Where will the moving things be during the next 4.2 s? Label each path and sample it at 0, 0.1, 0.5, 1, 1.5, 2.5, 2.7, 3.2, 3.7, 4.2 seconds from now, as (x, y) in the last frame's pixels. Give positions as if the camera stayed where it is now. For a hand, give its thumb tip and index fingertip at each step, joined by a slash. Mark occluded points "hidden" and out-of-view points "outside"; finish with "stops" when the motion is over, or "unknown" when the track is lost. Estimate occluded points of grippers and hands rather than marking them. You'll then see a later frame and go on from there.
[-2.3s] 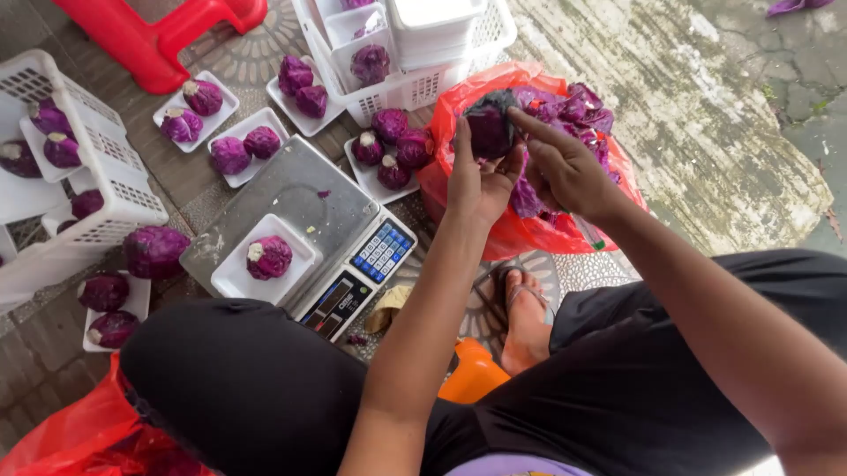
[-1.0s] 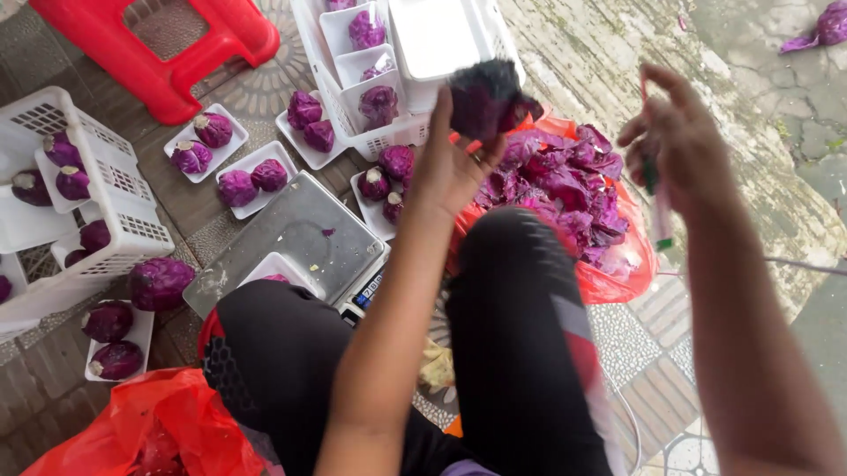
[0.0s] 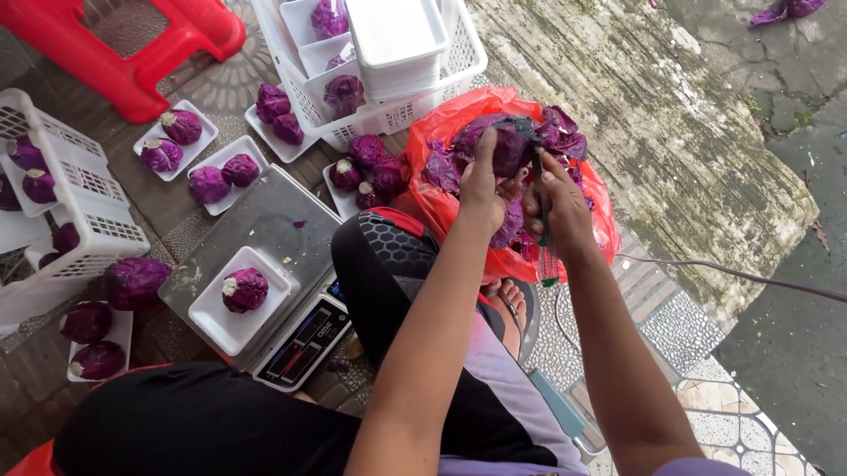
small red cabbage with dark wilted leaves: (508, 145) (505, 143) (500, 147) (509, 163) (510, 171) (503, 155) (504, 155) (499, 159) (487, 149) (474, 129)
knife with green and clear handle: (543, 225) (541, 225) (566, 227) (554, 212) (563, 206) (553, 228) (554, 227) (558, 234) (596, 187) (626, 150)
left hand: (494, 129)/(494, 155) (508, 130)/(491, 156) (488, 135)/(491, 166) (505, 144)/(497, 173) (504, 151)/(494, 174) (492, 134)/(489, 167) (496, 131)/(490, 164) (494, 137)/(480, 167) (483, 129)/(471, 161) (465, 112)/(461, 141)
right hand: (549, 176)/(540, 148) (542, 176)/(532, 149) (572, 180)/(568, 164) (545, 186)/(538, 148) (556, 176)/(534, 149) (541, 186)/(531, 153) (538, 185)/(532, 150) (542, 183)/(528, 158) (588, 166)/(601, 157) (622, 129)/(629, 123)

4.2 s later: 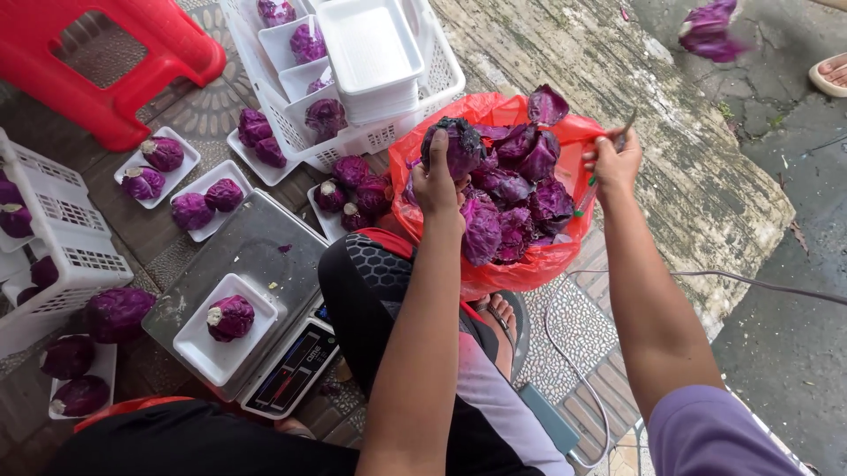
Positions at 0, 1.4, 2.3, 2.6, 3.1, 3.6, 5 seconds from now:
small red cabbage with dark wilted leaves: (454, 148) (434, 141) (424, 157) (436, 148) (469, 164) (466, 167) (456, 167)
knife with green and clear handle: (605, 161) (595, 190) (510, 218) (510, 218) (510, 218) (510, 218) (511, 190)
left hand: (444, 133)/(442, 160) (417, 128)/(427, 154) (406, 149)/(415, 170) (425, 137)/(424, 160) (465, 148)/(454, 174) (464, 150)/(447, 176) (452, 152)/(436, 181)
right hand: (600, 141)/(606, 135) (526, 192)/(525, 170) (706, 210)/(709, 224) (676, 277)/(706, 249) (538, 154)/(548, 144) (509, 198)/(511, 184) (500, 201)/(516, 170)

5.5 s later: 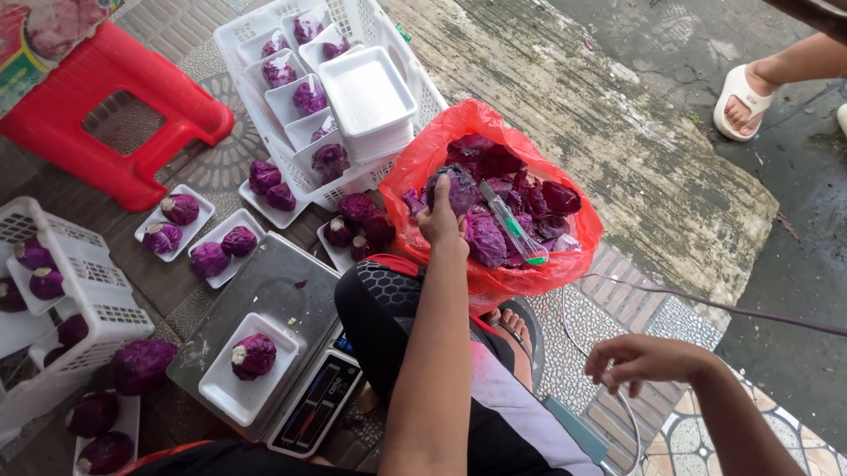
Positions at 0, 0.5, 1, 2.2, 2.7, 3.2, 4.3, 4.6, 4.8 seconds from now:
small red cabbage with dark wilted leaves: (453, 190) (458, 189) (443, 184) (439, 178) (488, 214) (468, 202) (478, 188) stops
knife with green and clear handle: (511, 223) (511, 223) (511, 223) (511, 223) (511, 223) (511, 223) (529, 202) stops
bright purple cabbage head: hidden hidden (653, 91) (548, 81) (432, 174) (434, 184) stops
left hand: (440, 178)/(437, 205) (446, 176)/(447, 200) (430, 173)/(433, 193) (426, 174)/(424, 184) (507, 211)/(476, 211) (452, 191)/(457, 203) (469, 171)/(459, 195) (476, 170)/(461, 193) (481, 173)/(457, 184)
right hand: (604, 381)/(588, 379) (602, 312)/(596, 326) (690, 79)/(783, 102) (528, 83)/(563, 58) (437, 194)/(417, 155) (504, 178)/(509, 173) (518, 188)/(494, 167) stops

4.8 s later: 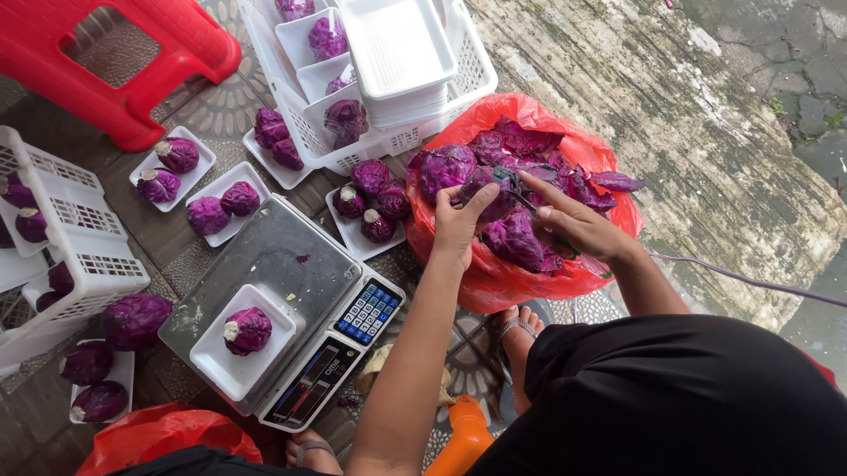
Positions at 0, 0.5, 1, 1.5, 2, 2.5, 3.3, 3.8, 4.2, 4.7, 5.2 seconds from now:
small red cabbage with dark wilted leaves: (491, 193) (492, 198) (493, 193) (497, 198) (501, 205) (500, 198) (501, 192) (497, 196) (494, 192) (509, 200) (504, 208)
knife with green and clear handle: (553, 225) (556, 225) (563, 232) (563, 224) (555, 226) (580, 235) (569, 233) (561, 232) (559, 236) (567, 237) (569, 241)
left hand: (500, 182)/(471, 186) (508, 202)/(477, 181) (513, 220)/(475, 168) (512, 234)/(482, 173) (524, 236)/(490, 171) (514, 223)/(484, 161) (515, 220)/(490, 157) (516, 218)/(483, 164) (507, 197)/(482, 172) (487, 181)/(509, 191) (481, 186)/(513, 205)
right hand: (543, 208)/(521, 176) (549, 206)/(523, 176) (551, 211)/(533, 170) (563, 207)/(536, 180) (545, 208)/(520, 187) (562, 206)/(561, 168) (540, 212)/(526, 171) (548, 202)/(524, 179) (546, 208)/(525, 173) (556, 204)/(535, 168) (554, 212)/(531, 179)

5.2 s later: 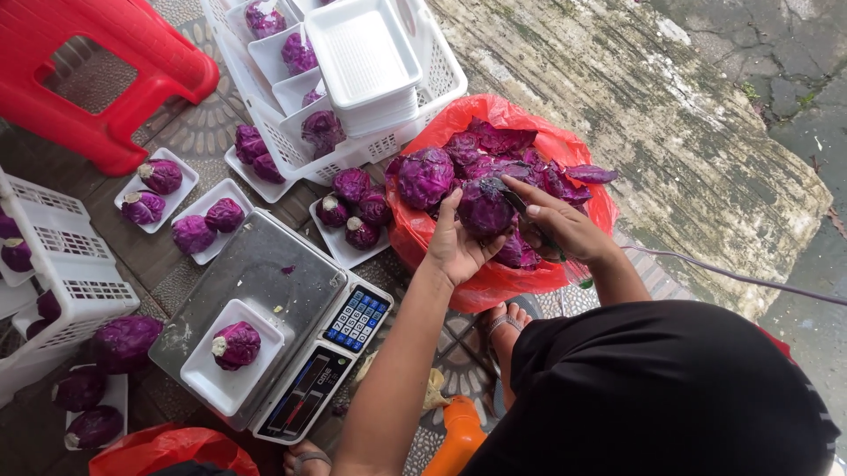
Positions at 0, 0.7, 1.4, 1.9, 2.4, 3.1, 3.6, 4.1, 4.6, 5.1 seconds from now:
small red cabbage with dark wilted leaves: (484, 208) (479, 204) (478, 195) (480, 202) (483, 193) (483, 194) (480, 197) (476, 196) (469, 195) (467, 193)
left hand: (459, 187)/(493, 204) (454, 186)/(484, 204) (466, 178)/(477, 200) (462, 175)/(485, 198) (462, 173)/(476, 191) (466, 176)/(474, 195) (456, 173)/(482, 200) (468, 177)/(472, 204) (469, 182)/(458, 204) (473, 180)/(457, 201)

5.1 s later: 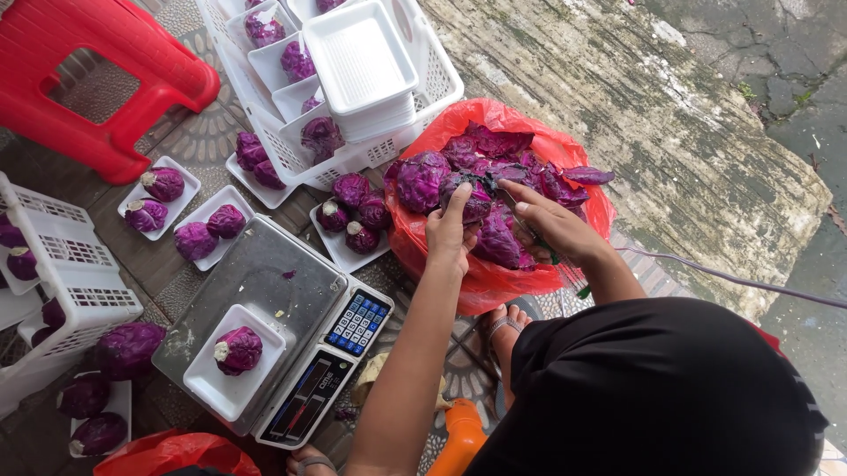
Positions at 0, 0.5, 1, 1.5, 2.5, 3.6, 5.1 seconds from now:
knife with green and clear handle: (544, 243) (521, 216) (565, 247) (555, 236) (542, 238) (542, 242) hidden
left hand: (471, 186)/(456, 207) (480, 188)/(456, 208) (455, 192)/(459, 207) (446, 188)/(456, 211) (464, 196)/(463, 216) (444, 190)/(460, 216) (455, 189)/(465, 214)
right hand: (521, 206)/(502, 181) (508, 207)/(495, 180) (542, 195)/(532, 184) (523, 208)/(524, 180) (520, 206)/(498, 188) (514, 214)/(495, 191) unknown

